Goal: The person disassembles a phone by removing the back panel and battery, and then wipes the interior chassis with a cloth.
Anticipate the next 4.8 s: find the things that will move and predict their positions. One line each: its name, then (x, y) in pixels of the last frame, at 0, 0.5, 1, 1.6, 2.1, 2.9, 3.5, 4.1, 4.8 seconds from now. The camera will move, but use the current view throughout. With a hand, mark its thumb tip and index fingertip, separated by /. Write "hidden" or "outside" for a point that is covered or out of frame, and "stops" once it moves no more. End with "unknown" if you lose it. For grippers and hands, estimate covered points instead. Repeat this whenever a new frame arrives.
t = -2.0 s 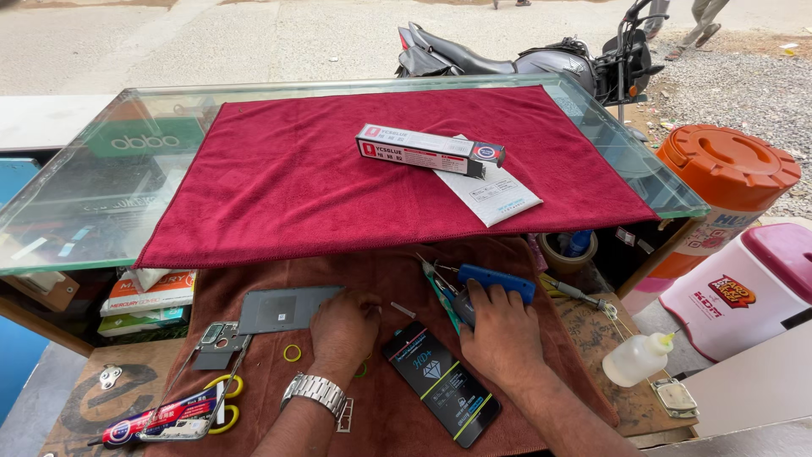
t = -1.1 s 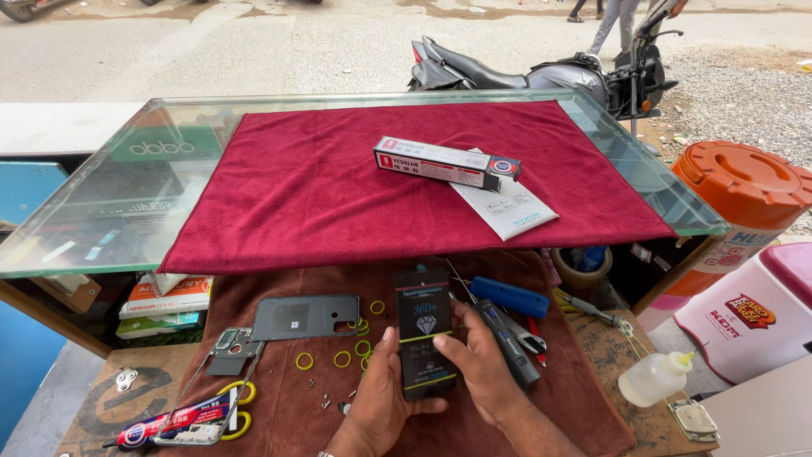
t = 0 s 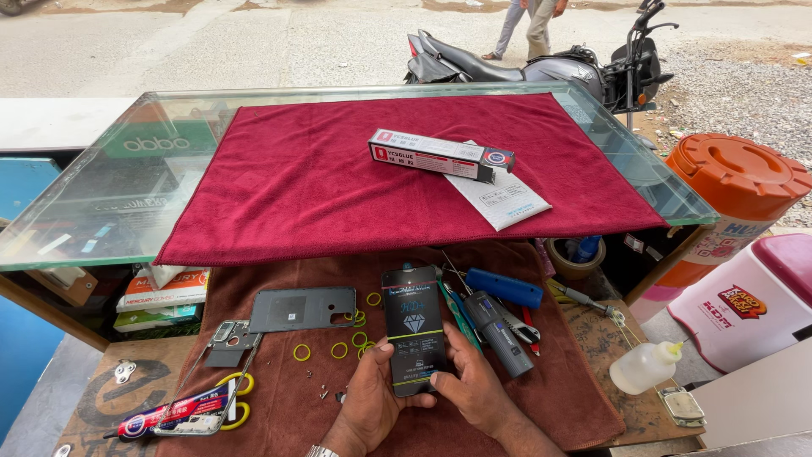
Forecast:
left hand: (390, 343)/(425, 337) (394, 351)/(420, 333) (397, 356)/(420, 336) (404, 360)/(424, 338) (404, 365)/(423, 338) (403, 377)/(420, 335) (403, 376)/(420, 335) (405, 358)/(419, 337) (407, 354)/(423, 341)
right hand: (435, 376)/(441, 325) (432, 375)/(425, 330) (438, 367)/(430, 327) (435, 339)/(425, 340) (435, 347)/(425, 339) (432, 367)/(422, 334) (438, 378)/(421, 330) (438, 374)/(426, 328) (425, 353)/(423, 347)

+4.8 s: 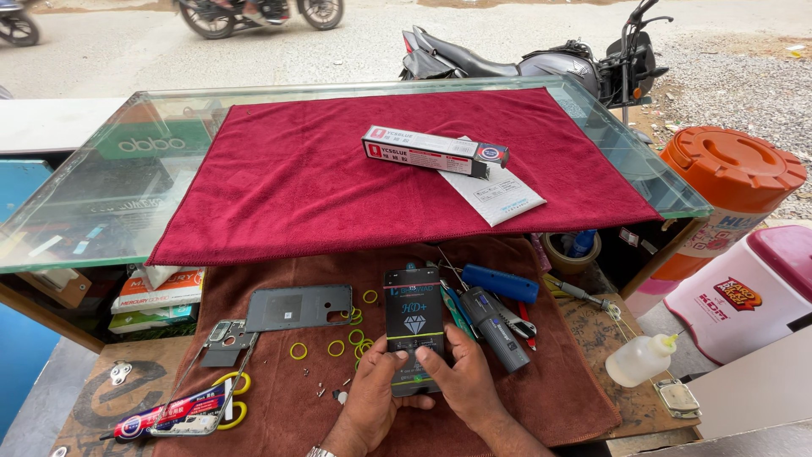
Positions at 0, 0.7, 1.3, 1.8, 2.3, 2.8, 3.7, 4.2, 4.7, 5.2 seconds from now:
left hand: (403, 351)/(419, 338) (403, 373)/(416, 333) (399, 374)/(413, 332) (401, 372)/(415, 334) (402, 370)/(415, 332) (401, 350)/(416, 333) (404, 362)/(421, 338) (403, 365)/(419, 337) (402, 374)/(417, 332) (398, 375)/(417, 333)
right hand: (421, 350)/(419, 344) (427, 360)/(415, 340) (430, 374)/(413, 336) (430, 373)/(414, 337) (430, 371)/(416, 339) (459, 324)/(444, 339) (435, 337)/(423, 346) (426, 354)/(416, 345) (430, 369)/(416, 342) (429, 377)/(413, 334)

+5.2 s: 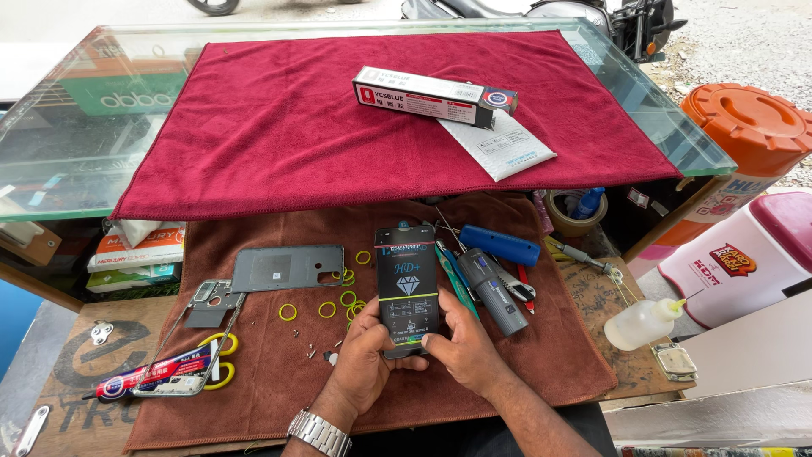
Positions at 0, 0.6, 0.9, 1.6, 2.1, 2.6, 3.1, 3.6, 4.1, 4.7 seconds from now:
left hand: (391, 338)/(411, 295) (393, 338)/(413, 297) (399, 337)/(419, 300) (402, 333)/(421, 310) (383, 319)/(411, 298) (381, 319)/(411, 298) (382, 319)/(412, 299) (389, 330)/(414, 301) (407, 325)/(412, 301) (398, 330)/(413, 298)
right hand: (423, 340)/(408, 297) (436, 312)/(413, 309) (426, 303)/(427, 279) (396, 306)/(417, 239) (434, 325)/(434, 276) (419, 348)/(429, 273) (421, 345)/(431, 274) (430, 341)/(431, 276) (425, 332)/(431, 277) (425, 330)/(428, 279)

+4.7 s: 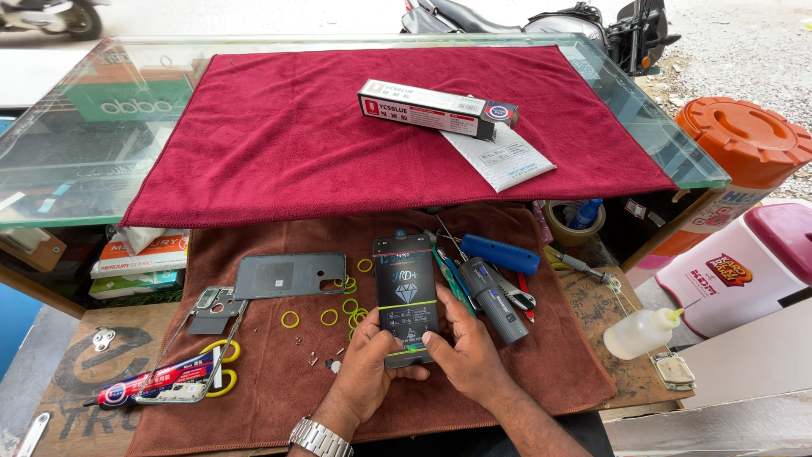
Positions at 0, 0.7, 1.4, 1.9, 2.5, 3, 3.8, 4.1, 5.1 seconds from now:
left hand: (399, 337)/(414, 305) (398, 338)/(416, 311) (391, 335)/(415, 310) (388, 332)/(417, 310) (384, 330)/(413, 307) (382, 326)/(414, 308) (380, 325)/(411, 309) (380, 325)/(410, 307) (410, 334)/(414, 314)
right hand: (426, 336)/(428, 287) (422, 307)/(432, 261) (447, 317)/(453, 281) (429, 318)/(448, 263) (423, 323)/(445, 270) (424, 355)/(438, 354) (419, 345)/(439, 305) (405, 361)/(416, 309) (425, 346)/(442, 292)

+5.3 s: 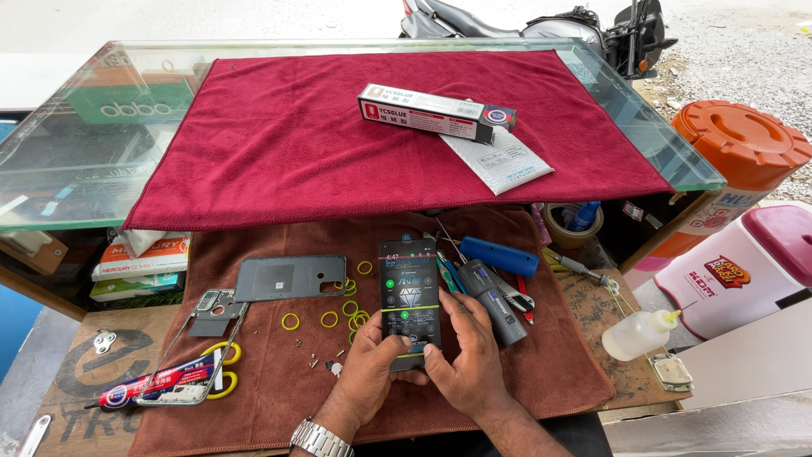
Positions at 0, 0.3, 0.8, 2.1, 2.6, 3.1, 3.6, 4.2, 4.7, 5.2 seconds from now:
left hand: (409, 339)/(416, 316) (403, 343)/(415, 315) (405, 349)/(414, 315) (368, 320)/(410, 312) (367, 319)/(411, 316) (372, 322)/(408, 313) stops
right hand: (427, 348)/(442, 293) (428, 349)/(441, 293) (430, 351)/(442, 293) (396, 388)/(395, 339) (416, 355)/(431, 311) (412, 367)/(421, 327) (434, 355)/(434, 320) (443, 332)/(442, 296) (405, 356)/(445, 294) (439, 336)/(445, 299)

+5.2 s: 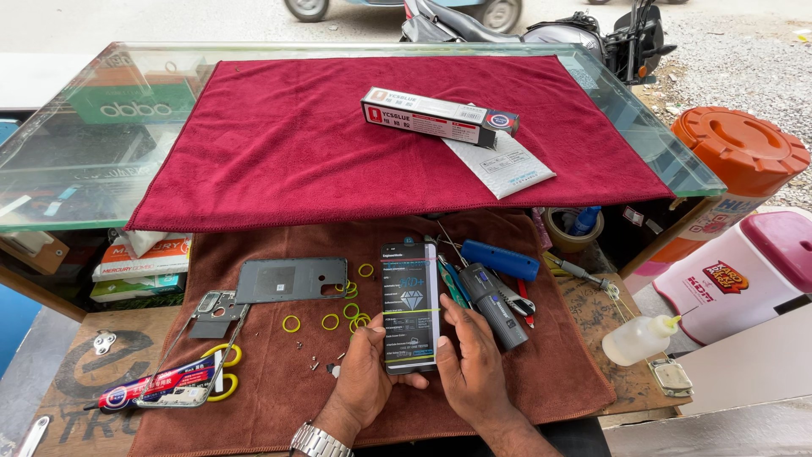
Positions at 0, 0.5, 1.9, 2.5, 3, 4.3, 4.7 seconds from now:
left hand: (379, 323)/(415, 314) (378, 323)/(415, 314) (392, 339)/(410, 315) (393, 347)/(412, 313) stops
right hand: (440, 338)/(446, 301) (436, 345)/(436, 315) (418, 374)/(419, 339) (418, 378)/(415, 346) (429, 353)/(443, 302) (392, 317)/(393, 260) (437, 323)/(449, 292)

